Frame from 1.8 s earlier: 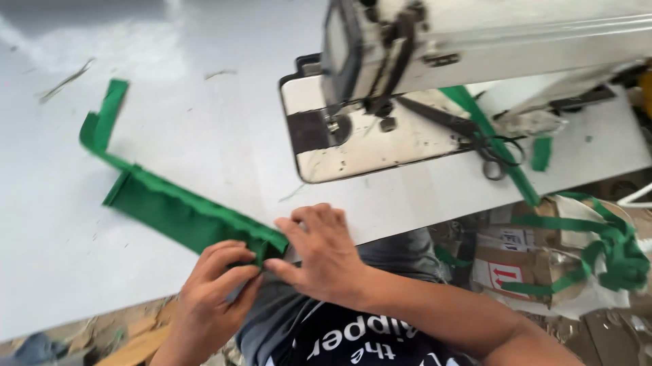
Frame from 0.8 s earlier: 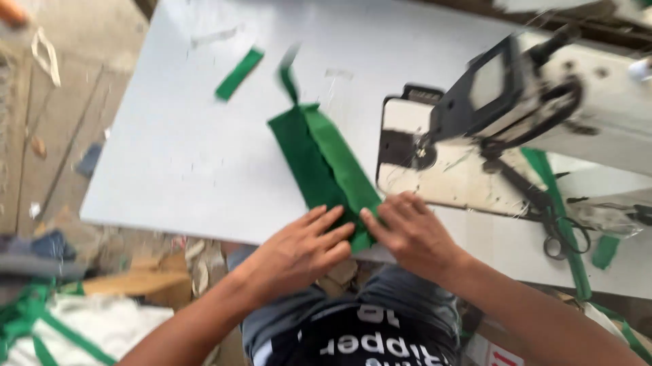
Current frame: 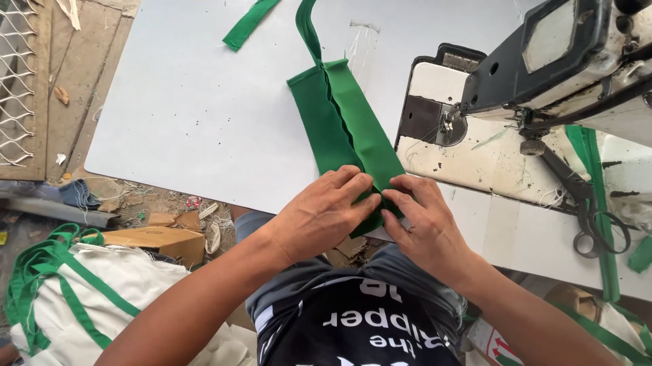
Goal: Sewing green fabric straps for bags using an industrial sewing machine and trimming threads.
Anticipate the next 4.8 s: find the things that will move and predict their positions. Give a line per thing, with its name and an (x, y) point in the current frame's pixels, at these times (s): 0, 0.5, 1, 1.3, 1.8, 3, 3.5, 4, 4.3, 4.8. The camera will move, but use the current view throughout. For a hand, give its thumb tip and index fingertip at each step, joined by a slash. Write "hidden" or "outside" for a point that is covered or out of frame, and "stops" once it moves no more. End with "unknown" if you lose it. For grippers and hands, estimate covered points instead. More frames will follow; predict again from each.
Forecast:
green fabric panel with zipper tail: (344, 137) (349, 142) (349, 137) (342, 141) (347, 141) (352, 137) (354, 131) (358, 135) (360, 139) (358, 144)
left hand: (366, 208)/(373, 203) (361, 215)/(368, 209) (360, 217)/(371, 210) (363, 217)/(362, 216) (363, 215)/(351, 219) (384, 222)/(380, 216) (384, 215)/(380, 215) (383, 215)/(379, 215) (380, 221)/(379, 213) (373, 220)/(370, 216)
right hand: (385, 209)/(386, 191) (393, 210)/(380, 207) (382, 229)/(378, 214) (389, 216)/(380, 210) (388, 223)/(377, 212) (385, 219)/(384, 213) (387, 207)/(387, 213) (388, 214)/(385, 209) (385, 216)/(381, 208) (383, 211)/(383, 208)

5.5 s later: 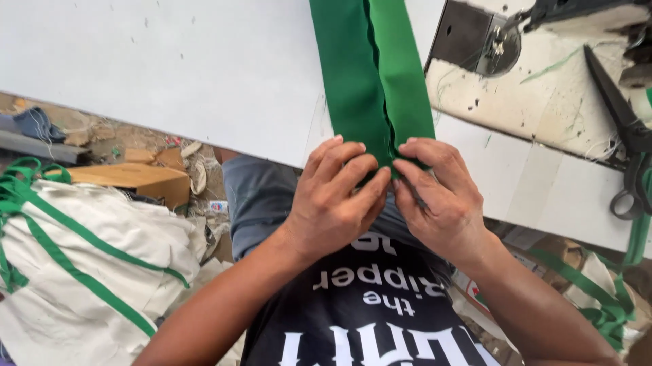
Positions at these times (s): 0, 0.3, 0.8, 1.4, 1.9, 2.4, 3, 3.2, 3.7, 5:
green fabric panel with zipper tail: (374, 69) (375, 84) (371, 72) (369, 71) (374, 79) (373, 70) (370, 72) (373, 76) stops
left hand: (388, 182)/(387, 176) (381, 192)/(380, 186) (373, 196)/(375, 193) (372, 186)/(373, 192) (367, 184)/(370, 190) (369, 185)/(373, 191) (381, 190)/(383, 189) (387, 193)/(385, 193) (387, 190)/(377, 192) (370, 190)/(372, 192)
right hand: (398, 173)/(398, 165) (398, 183)/(392, 172) (395, 205)/(388, 183) (391, 192)/(394, 184) (393, 189)/(395, 183) (394, 177)/(402, 178) (410, 173)/(395, 187) (395, 181)/(399, 190) (398, 183)/(394, 184) (397, 186)/(397, 180)

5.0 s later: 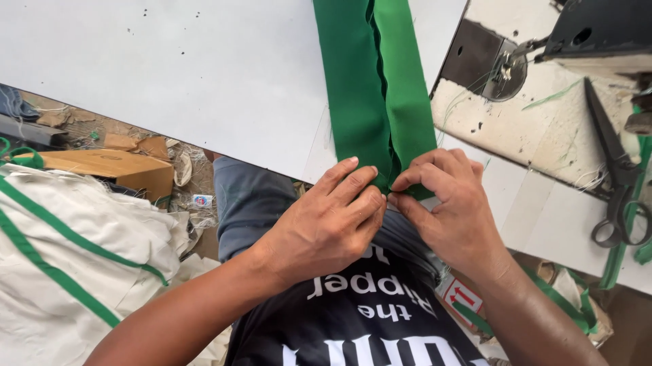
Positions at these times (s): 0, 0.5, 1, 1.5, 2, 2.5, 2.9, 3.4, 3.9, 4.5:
green fabric panel with zipper tail: (379, 86) (382, 94) (381, 89) (382, 95) (381, 88) (382, 85) (380, 86) (377, 88) (373, 85) (369, 95)
left hand: (372, 203)/(372, 204) (378, 196)/(366, 213) (375, 198)/(370, 211) (372, 198)/(374, 204) (382, 206)/(383, 198) (381, 213)/(381, 209) (378, 212)/(379, 211) (376, 204)/(372, 210) (367, 197)/(366, 207) (365, 205)/(365, 213)
right hand: (395, 198)/(396, 192) (399, 195)/(397, 196) (402, 212)/(398, 200) (397, 201)/(394, 196) (410, 205)/(401, 204) (406, 193)/(406, 188) (419, 184)/(399, 193) (399, 194)/(397, 195) (390, 194)/(391, 188) (397, 194)/(389, 197)

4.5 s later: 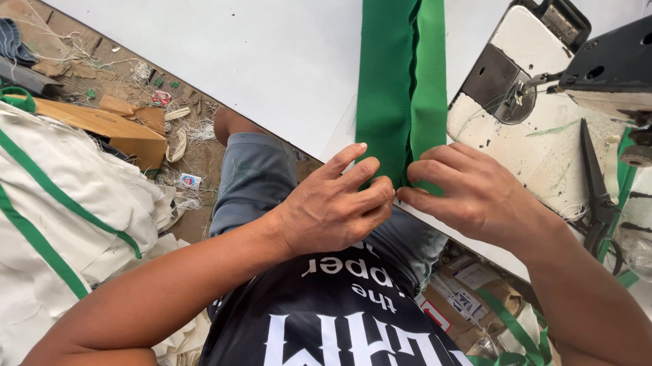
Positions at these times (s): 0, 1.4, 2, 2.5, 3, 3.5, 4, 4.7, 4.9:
left hand: (384, 191)/(380, 200) (393, 199)/(391, 198) (394, 198)/(388, 200) (391, 196)/(391, 199) (397, 182)/(391, 194) (408, 188)/(393, 187) (413, 193)/(387, 186) (396, 177)/(386, 188) (400, 178)/(385, 185)
right hand: (412, 187)/(404, 189) (417, 193)/(405, 186) (413, 189)/(411, 186) (413, 188)/(401, 187) (409, 191)/(402, 188) (400, 194)/(403, 185) (403, 187)/(406, 182) (405, 188)/(407, 187) (408, 184)/(411, 186)

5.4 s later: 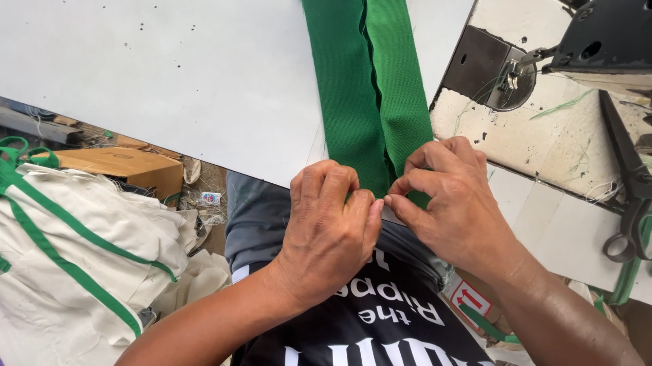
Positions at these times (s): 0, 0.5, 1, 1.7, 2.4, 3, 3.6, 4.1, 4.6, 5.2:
green fabric panel with zipper tail: (372, 91) (373, 102) (371, 91) (368, 90) (369, 92) (368, 92) (365, 97) (366, 93) (361, 107) (367, 135)
left hand: (379, 199)/(360, 210) (375, 200)/(342, 211) (368, 200)/(370, 203) (364, 198)/(367, 203) (357, 210)/(345, 211) (374, 200)/(357, 205) (371, 193)/(349, 212) (368, 198)/(370, 199) (350, 208)/(346, 216) (479, 111)/(471, 120)
right hand: (389, 195)/(394, 201) (389, 200)/(392, 196) (392, 197)/(388, 197) (382, 218)/(386, 198) (385, 204)/(390, 197) (385, 202)/(391, 196) (391, 200)/(394, 192) (395, 199)/(396, 192) (380, 215)/(384, 210) (456, 162)/(440, 165)

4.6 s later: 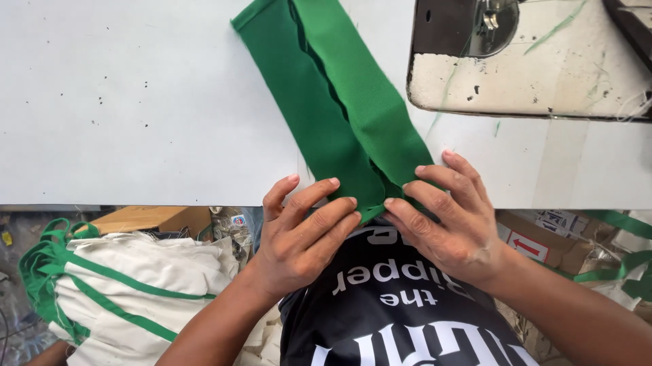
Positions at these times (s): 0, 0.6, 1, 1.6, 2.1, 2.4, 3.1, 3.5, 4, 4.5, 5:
green fabric panel with zipper tail: (334, 107) (344, 138) (350, 102) (356, 106) (367, 113) (356, 115) (360, 111) (366, 93) (368, 63) stops
left hand: (353, 213)/(353, 221) (456, 74)/(450, 86) (457, 78)/(451, 74) (471, 89)/(478, 70) (454, 133)/(471, 103) (453, 142)/(464, 110) (473, 168)/(468, 110) (479, 152)/(465, 85) (491, 138)/(477, 66) (492, 130)/(486, 59) (473, 138)/(474, 62)
right hand: (388, 209)/(390, 203) (450, 134)/(435, 141) (458, 114)/(453, 125) (465, 114)/(462, 129) (481, 114)/(493, 112) (465, 118)/(476, 89) (508, 35)/(478, 28) outside (484, 100)/(487, 63) (481, 112)/(491, 59) (473, 117)/(484, 62)

